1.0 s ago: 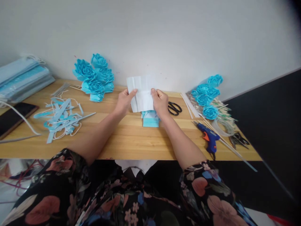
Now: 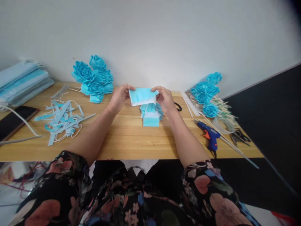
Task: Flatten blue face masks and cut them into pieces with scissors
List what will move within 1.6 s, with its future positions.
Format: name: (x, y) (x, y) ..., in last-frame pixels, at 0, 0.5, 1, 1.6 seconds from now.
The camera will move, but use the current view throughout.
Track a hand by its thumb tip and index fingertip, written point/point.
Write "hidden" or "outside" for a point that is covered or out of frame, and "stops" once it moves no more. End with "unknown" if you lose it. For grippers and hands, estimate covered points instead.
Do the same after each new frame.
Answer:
left hand: (130, 85)/(133, 90) (130, 90)/(128, 83) (129, 85)/(123, 76) (140, 87)/(137, 77)
right hand: (156, 88)/(152, 92) (148, 93)/(149, 85) (145, 95)/(146, 86) (142, 94)/(145, 98)

